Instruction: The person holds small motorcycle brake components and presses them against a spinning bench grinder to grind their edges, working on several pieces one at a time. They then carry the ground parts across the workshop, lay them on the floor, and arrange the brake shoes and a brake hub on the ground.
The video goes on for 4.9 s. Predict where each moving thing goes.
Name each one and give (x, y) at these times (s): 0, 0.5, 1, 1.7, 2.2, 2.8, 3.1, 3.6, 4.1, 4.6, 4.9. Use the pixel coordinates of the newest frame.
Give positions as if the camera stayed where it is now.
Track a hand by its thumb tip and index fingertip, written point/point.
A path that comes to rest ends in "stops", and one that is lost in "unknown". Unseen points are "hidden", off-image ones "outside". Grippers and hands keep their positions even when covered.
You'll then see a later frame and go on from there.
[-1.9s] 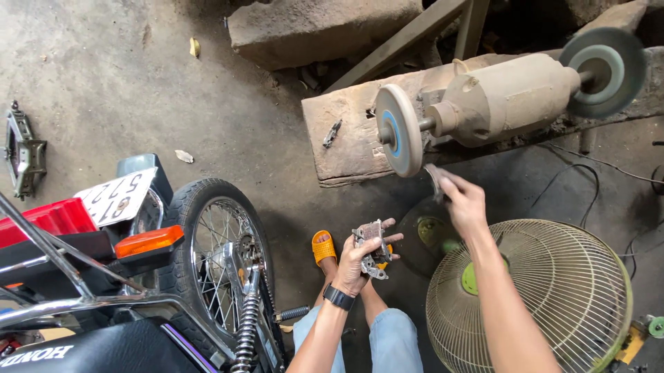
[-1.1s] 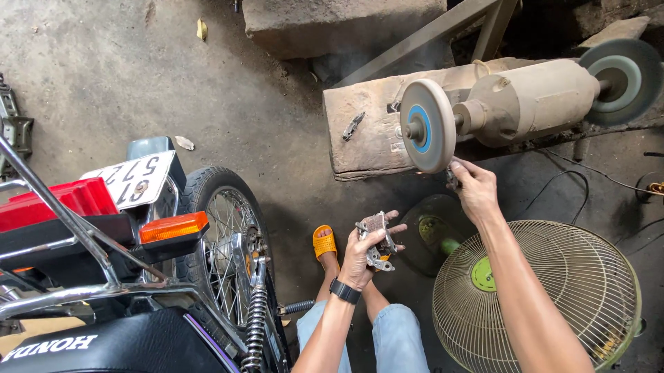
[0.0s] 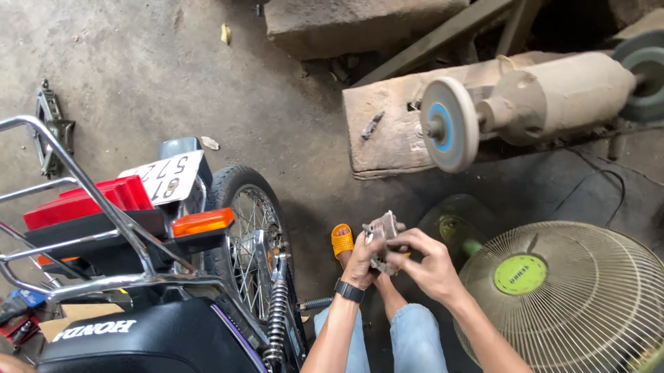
bunch of metal brake shoes: (382, 241) (318, 238) (367, 242) (418, 252) (393, 244) (393, 243) (395, 243) (407, 242) (394, 242) (392, 244) (397, 247)
curved metal brake shoe: (371, 125) (381, 120) (399, 218) (469, 204) (472, 162) (475, 162) (475, 170) (481, 187) (474, 166) (479, 165) (479, 169)
left hand: (380, 239)/(392, 220) (306, 238)/(326, 213) (363, 239)/(373, 214) (419, 244)/(427, 223) (390, 238)/(401, 214) (392, 236)/(403, 212) (393, 236)/(404, 212) (404, 233)/(415, 215) (391, 236)/(402, 219) (389, 237)/(400, 218) (394, 240)/(405, 223)
right hand: (398, 250)/(398, 237) (369, 128)/(386, 125) (395, 238)/(401, 220) (481, 209)/(470, 198) (465, 152)/(460, 152) (468, 154)/(464, 152) (474, 160)/(472, 155) (492, 185)/(482, 179) (470, 154)/(465, 156) (476, 153)/(473, 153) (482, 161)/(479, 155)

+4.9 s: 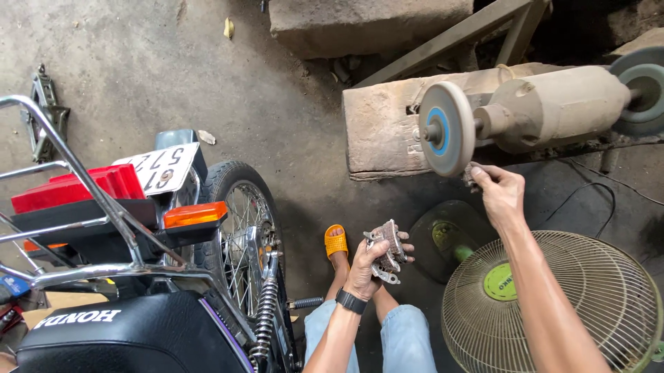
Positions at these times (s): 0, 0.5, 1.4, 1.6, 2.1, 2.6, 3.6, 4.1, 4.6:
bunch of metal brake shoes: (386, 251) (391, 245) (394, 245) (391, 245) (396, 249) (411, 262) (408, 259) (400, 254) (395, 250)
curved metal brake shoe: (471, 177) (473, 180) (471, 192) (468, 172) (467, 191) (447, 239) (435, 236) (464, 228) (467, 190)
left hand: (384, 243)/(396, 227) (393, 237)/(402, 223) (394, 237)/(404, 220) (392, 237)/(402, 222) (397, 241)/(407, 225) (414, 256)/(422, 232) (407, 247)/(421, 231) (399, 243)/(411, 226) (395, 239)/(409, 222)
right hand: (474, 169)/(471, 163) (482, 176)/(475, 169) (482, 191)/(475, 181) (464, 164)/(459, 157) (475, 187)/(466, 179) (461, 246)/(451, 230) (437, 241)/(435, 227) (481, 229)/(467, 216) (477, 186)/(469, 178)

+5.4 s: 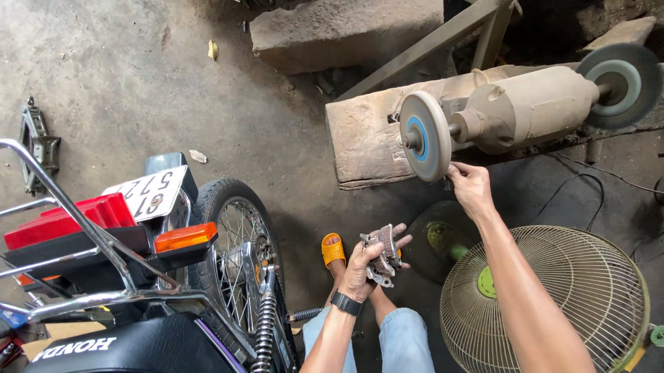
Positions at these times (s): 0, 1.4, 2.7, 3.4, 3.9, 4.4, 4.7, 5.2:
bunch of metal brake shoes: (381, 255) (384, 257) (397, 256) (389, 276) (378, 287) (365, 300) (403, 362) outside
curved metal brake shoe: (450, 177) (461, 197) hidden hidden hidden hidden hidden hidden
green electric fan: (544, 303) (544, 303) (544, 303) (544, 303) (510, 305) (473, 271) (493, 253) (560, 291)
left hand: (378, 246)/(393, 225) (383, 248)/(396, 227) (381, 248)/(399, 233) (375, 265)/(390, 253) unknown
right hand: (445, 165)/(443, 162) (475, 188)/(464, 185) (472, 190)/(475, 180) (432, 248)/(431, 243) (556, 329)/(563, 324) (518, 295)/(508, 300) (551, 274)/(546, 284) (620, 313)/(617, 312)

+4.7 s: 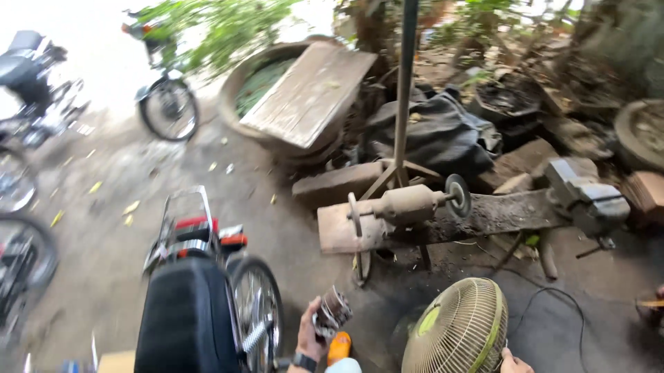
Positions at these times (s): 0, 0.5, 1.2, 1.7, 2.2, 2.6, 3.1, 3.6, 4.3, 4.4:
bunch of metal brake shoes: (331, 313) (396, 332) (463, 319) (515, 353) outside outside outside hidden hidden hidden
green electric fan: (459, 332) outside outside outside outside outside hidden hidden hidden hidden
left hand: (316, 298)/(334, 294) (381, 317)/(393, 310) (457, 298)/(471, 300) (514, 334)/(524, 345) outside outside outside unknown
right hand: (503, 344)/(508, 360) outside outside outside/(559, 372) outside outside outside unknown

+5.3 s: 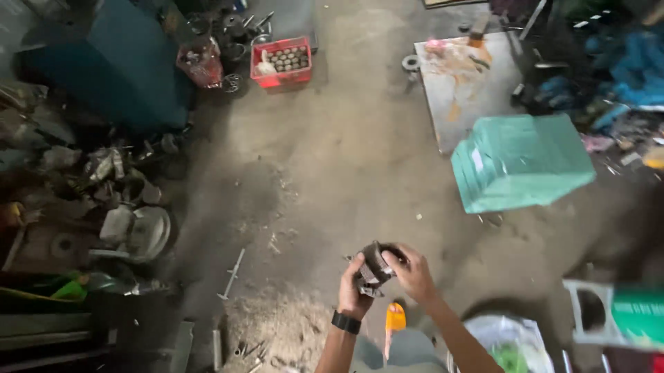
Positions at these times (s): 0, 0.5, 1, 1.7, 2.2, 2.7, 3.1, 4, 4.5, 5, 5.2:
bunch of metal brake shoes: (373, 268) (353, 126) (362, 30) outside outside outside outside outside outside outside outside
left hand: (357, 259)/(370, 253) (340, 118)/(350, 118) (353, 22)/(361, 25) outside outside outside outside outside outside outside outside
right hand: (386, 257)/(383, 250) (358, 111)/(361, 114) (368, 20)/(367, 24) outside outside outside outside outside outside outside outside

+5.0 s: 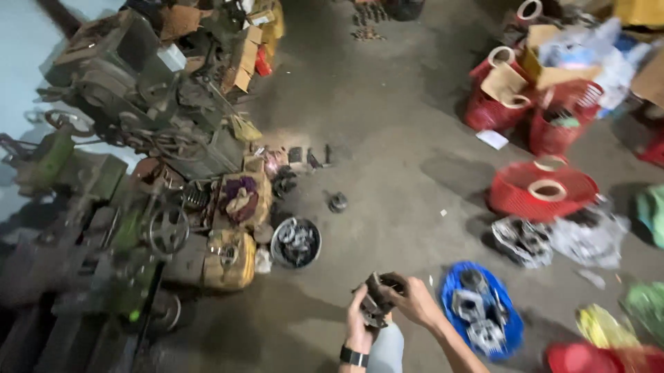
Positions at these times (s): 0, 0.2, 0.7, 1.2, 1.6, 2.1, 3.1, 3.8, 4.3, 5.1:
bunch of metal brake shoes: (378, 300) (376, 233) (381, 119) (346, 73) (319, 43) (320, 85) (366, 177) (370, 178) (371, 178) (371, 172)
round steel brake hub: (337, 202) (337, 202) (337, 202) (337, 202) (337, 202) (337, 202) (337, 202) (338, 205) (359, 197) (359, 197)
dark round metal hub plate: hidden hidden hidden hidden hidden hidden hidden (335, 195) (335, 195) (329, 157)
left hand: (362, 287)/(375, 283) (367, 221)/(378, 221) (372, 112)/(378, 112) (337, 68)/(341, 69) (314, 39)/(315, 44) (315, 79)/(317, 87) (362, 174)/(371, 183) (362, 169)/(368, 179) stops
right hand: (384, 290)/(383, 278) (388, 227)/(387, 220) (397, 109)/(393, 111) (354, 38)/(352, 45) (313, 24)/(314, 29) (316, 81)/(313, 91) (360, 173)/(356, 183) (342, 207)/(335, 210) (352, 204)/(348, 214) (330, 164)/(322, 179)

